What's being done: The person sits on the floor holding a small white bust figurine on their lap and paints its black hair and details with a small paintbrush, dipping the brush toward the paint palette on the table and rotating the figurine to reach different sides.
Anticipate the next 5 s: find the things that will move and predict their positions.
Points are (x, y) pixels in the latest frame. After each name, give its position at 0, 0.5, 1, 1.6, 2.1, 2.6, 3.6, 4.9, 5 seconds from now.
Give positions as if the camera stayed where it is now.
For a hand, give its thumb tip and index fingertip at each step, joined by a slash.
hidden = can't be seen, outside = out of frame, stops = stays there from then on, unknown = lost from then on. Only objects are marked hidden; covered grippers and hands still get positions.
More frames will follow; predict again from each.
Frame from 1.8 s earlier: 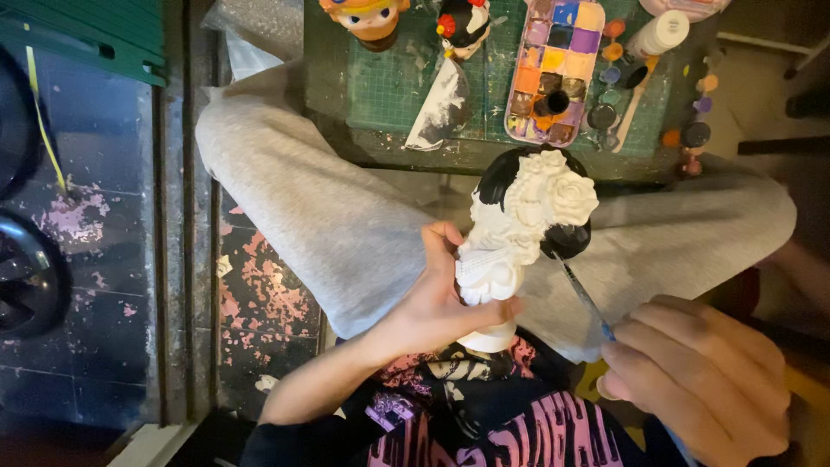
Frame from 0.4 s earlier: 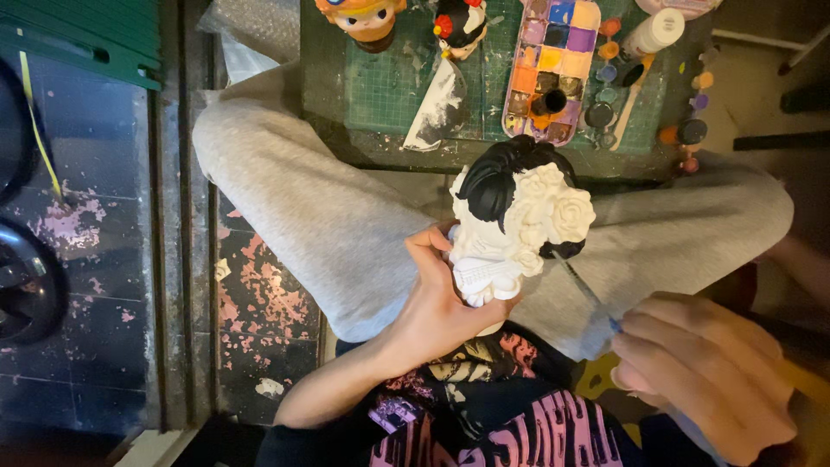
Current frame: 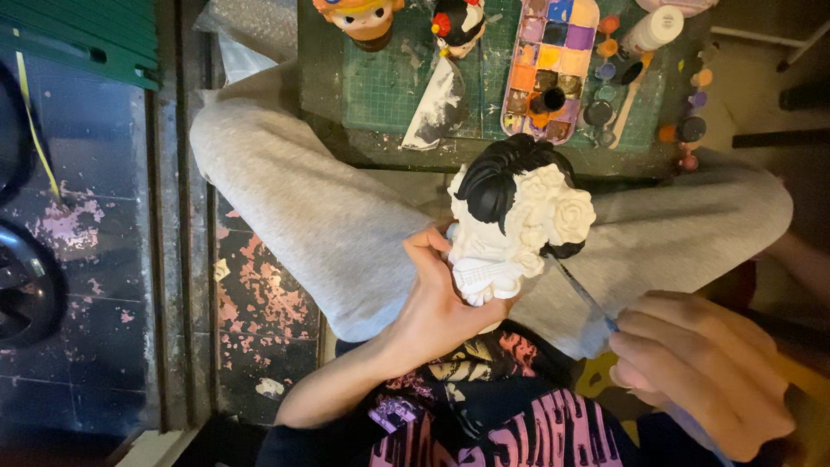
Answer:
thin blue paintbrush: (628, 342) (648, 343) (642, 347) (641, 341) (632, 339) (630, 341) (650, 342) (645, 333) (637, 338)
right hand: (606, 352)/(634, 333) (635, 358)/(647, 326) (629, 355)/(639, 333) (624, 316)/(632, 305) (618, 322)/(621, 310) (623, 315)/(625, 301) (635, 321)/(637, 309) (619, 311)/(626, 303) (613, 320)/(621, 304)

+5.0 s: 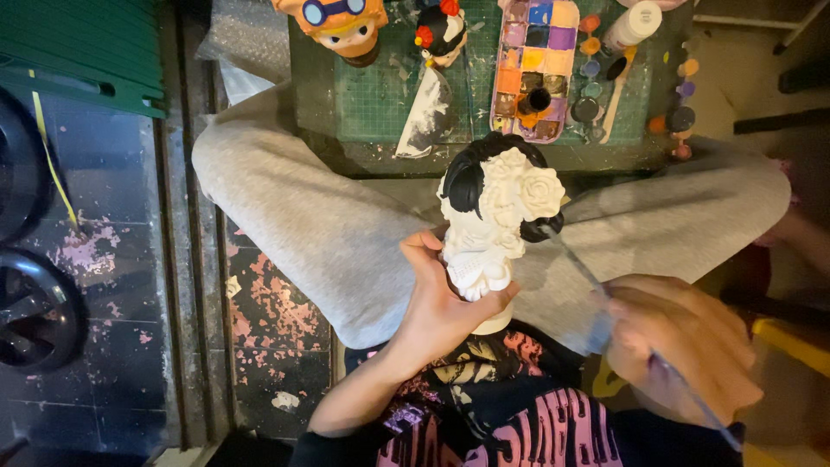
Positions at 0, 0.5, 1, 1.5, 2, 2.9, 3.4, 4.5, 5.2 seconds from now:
white bust figurine with black hair: (492, 228) (490, 227) (488, 231) (491, 236) (487, 234) (476, 226) (485, 228) (484, 227) (451, 221)
thin blue paintbrush: (633, 327) (628, 324) (650, 324) (665, 294) (672, 294) (644, 311) (619, 325) (599, 329) (625, 143)
left hand: (511, 287)/(447, 247) (509, 287)/(447, 248) (505, 288)/(446, 247) (505, 295)/(450, 250) (501, 292)/(444, 250) (496, 281)/(435, 242) (501, 283)/(450, 245) (501, 283)/(445, 246) (470, 268)/(421, 231)
right hand: (608, 311)/(616, 294) (604, 307)/(611, 296) (640, 315)/(631, 306) (691, 301)/(667, 281) (697, 304)/(674, 291) (627, 312)/(624, 297) (616, 312)/(618, 304) (589, 311)/(599, 301) (631, 136)/(623, 137)

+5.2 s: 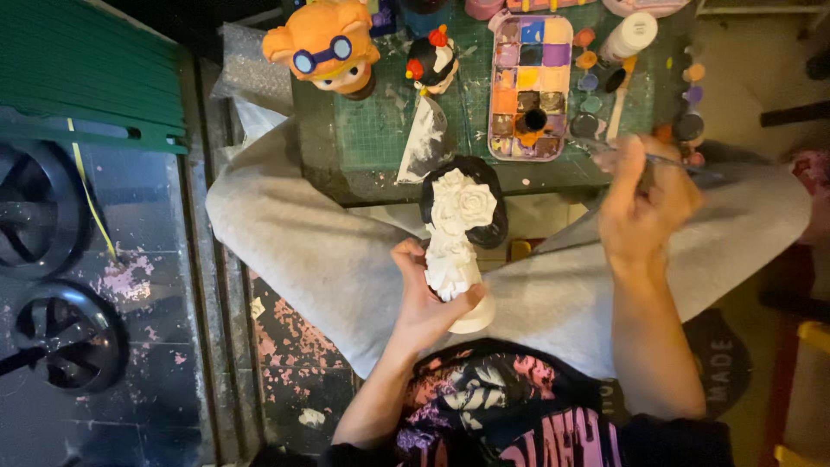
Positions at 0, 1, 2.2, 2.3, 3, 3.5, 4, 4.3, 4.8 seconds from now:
white bust figurine with black hair: (458, 241) (456, 222) (480, 255) (472, 251) (455, 235) (460, 236) (463, 242) (475, 253) (485, 250)
thin blue paintbrush: (630, 154) (607, 143) (680, 248) (705, 224) (612, 149) (616, 153) (611, 154) (698, 307) (633, 352)
left hand: (480, 288)/(428, 252) (477, 264)/(426, 232) (474, 323)/(476, 226) (470, 320)/(464, 225) (467, 290)/(434, 226) (468, 292)/(436, 229) (466, 300)/(442, 226) (468, 316)/(471, 237) (489, 310)/(451, 243)
right hand: (636, 147)/(628, 148) (607, 134)/(595, 137) (756, 244)/(703, 254) (742, 213)/(712, 220) (612, 143)/(605, 136) (617, 148)/(611, 150) (610, 156)/(609, 151) (726, 311)/(705, 289) (617, 332)/(605, 324)

